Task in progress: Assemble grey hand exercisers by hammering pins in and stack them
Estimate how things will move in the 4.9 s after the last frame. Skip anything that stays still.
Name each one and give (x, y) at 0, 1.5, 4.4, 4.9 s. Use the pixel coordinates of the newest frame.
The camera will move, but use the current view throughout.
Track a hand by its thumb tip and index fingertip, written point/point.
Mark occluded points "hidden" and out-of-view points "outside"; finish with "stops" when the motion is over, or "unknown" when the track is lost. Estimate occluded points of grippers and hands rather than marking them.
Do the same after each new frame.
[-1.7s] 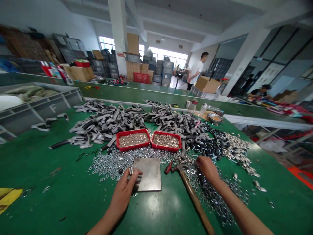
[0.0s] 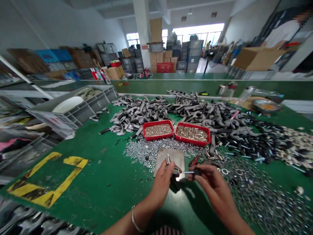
grey exerciser handle with spring: (174, 177) (160, 184) (166, 162) (170, 162)
wooden-handled claw hammer: (223, 196) (223, 196) (202, 182) (201, 178)
black-knobbed adjustment screw: (194, 172) (166, 187) (170, 170) (171, 169)
left hand: (173, 163)/(176, 166) (162, 177)/(164, 180) (163, 147)/(166, 147) (170, 153)/(167, 156)

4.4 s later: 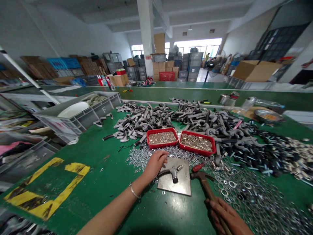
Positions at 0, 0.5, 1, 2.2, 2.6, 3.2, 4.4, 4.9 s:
grey exerciser handle with spring: (171, 172) (174, 172) (175, 175) (197, 198) (212, 204) (199, 214) (189, 227) (168, 176)
grey hooked exerciser handle: hidden hidden hidden hidden hidden (172, 186) (180, 220) (174, 183)
wooden-handled claw hammer: (209, 195) (207, 190) (205, 185) (199, 184) stops
red-handled screwdriver: (198, 168) (198, 168) (198, 168) (198, 168) (198, 168) (198, 168) (198, 168) (205, 163)
black-knobbed adjustment screw: (175, 180) (176, 179) (176, 179) hidden hidden hidden hidden (184, 182)
left hand: (167, 156)/(171, 156) (174, 162)/(171, 165) (180, 171)/(178, 165) (194, 182)/(199, 168) (226, 160)/(226, 162) (180, 176)/(183, 177) (183, 234)/(181, 215) (180, 165)/(174, 159)

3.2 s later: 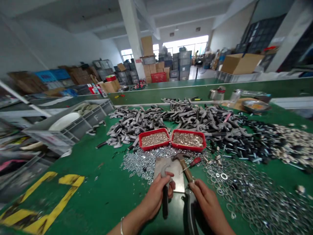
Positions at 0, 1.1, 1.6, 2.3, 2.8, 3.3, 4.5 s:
grey exerciser handle with spring: (191, 210) (183, 224) (163, 176) (161, 175) (161, 175) (161, 175) (174, 176)
grey hooked exerciser handle: (165, 186) (174, 219) (169, 183) (169, 180) (169, 180) (169, 180) (169, 187)
wooden-handled claw hammer: (187, 174) (187, 174) (187, 174) (187, 174) (187, 174) (187, 174) (185, 166)
left hand: (168, 175)/(173, 176) (172, 232)/(172, 214) (171, 164)/(166, 159) (180, 137)/(181, 139) (153, 165)/(158, 164) (154, 167)/(156, 166) (171, 177)/(167, 164)

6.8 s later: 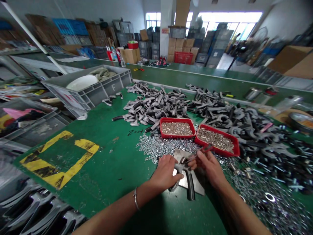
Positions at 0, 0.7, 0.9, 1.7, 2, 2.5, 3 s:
red-handled screwdriver: (203, 151) (198, 154) (213, 152) (211, 160) stops
left hand: (182, 176)/(177, 166) (182, 174)/(177, 165) (183, 178)/(177, 166) (170, 128)/(171, 129) (170, 127)/(172, 129) (183, 167)/(181, 169) (182, 168)/(181, 168)
right hand: (196, 151)/(195, 155) (194, 158)/(190, 158) (208, 154)/(206, 155) (181, 130)/(182, 130) (183, 128)/(182, 128) (204, 177)/(205, 177) (204, 192)/(202, 196)

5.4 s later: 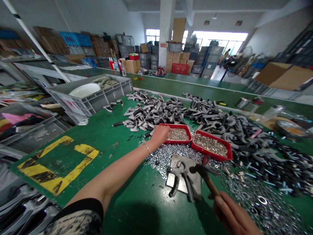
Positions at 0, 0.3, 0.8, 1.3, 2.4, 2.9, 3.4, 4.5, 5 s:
grey exerciser handle with spring: (175, 181) (175, 181) (176, 180) (176, 181) (170, 184) (112, 180) stops
grey hooked exerciser handle: (188, 180) (188, 180) (189, 179) (189, 179) (182, 183) (126, 182) stops
wooden-handled claw hammer: (211, 187) (199, 180) (217, 184) (219, 183) hidden (223, 213) (237, 211) stops
left hand: (171, 132)/(170, 133) (177, 150)/(177, 153) (181, 157)/(181, 160) (183, 162)/(181, 162) (170, 175)/(168, 171) (143, 164)/(143, 165) (151, 161)/(152, 161) (191, 178)/(191, 180) (190, 190)/(191, 187)
right hand: (215, 197)/(209, 196) (201, 186)/(201, 198) (216, 187)/(207, 196) (211, 189)/(206, 195) unknown

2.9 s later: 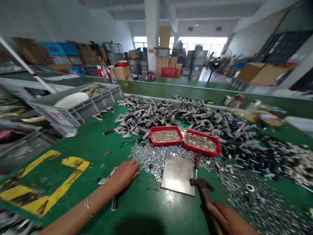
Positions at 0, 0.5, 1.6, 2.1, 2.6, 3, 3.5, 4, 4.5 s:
wooden-handled claw hammer: (208, 204) (217, 200) stops
metal coil spring: hidden hidden (186, 180) (190, 182) (189, 190) (185, 180) (187, 192) (176, 171) (182, 170)
grey exerciser handle with black grip: hidden hidden hidden hidden hidden (159, 179) (184, 214) (177, 187) (187, 182)
left hand: (138, 169)/(138, 170) (145, 165)/(146, 165) (183, 176)/(184, 179) (183, 189)/(184, 186) (155, 128)/(155, 125) (160, 179)/(161, 170) (188, 226)/(189, 199) (182, 177)/(180, 182) (188, 173)/(187, 172)
right hand: (213, 198)/(215, 207) (222, 160)/(223, 162) (191, 177)/(190, 181) (192, 181)/(189, 179) (190, 190)/(188, 189) (186, 178)/(185, 177) (186, 195)/(184, 194) (214, 170)/(217, 175) (193, 176)/(189, 182)

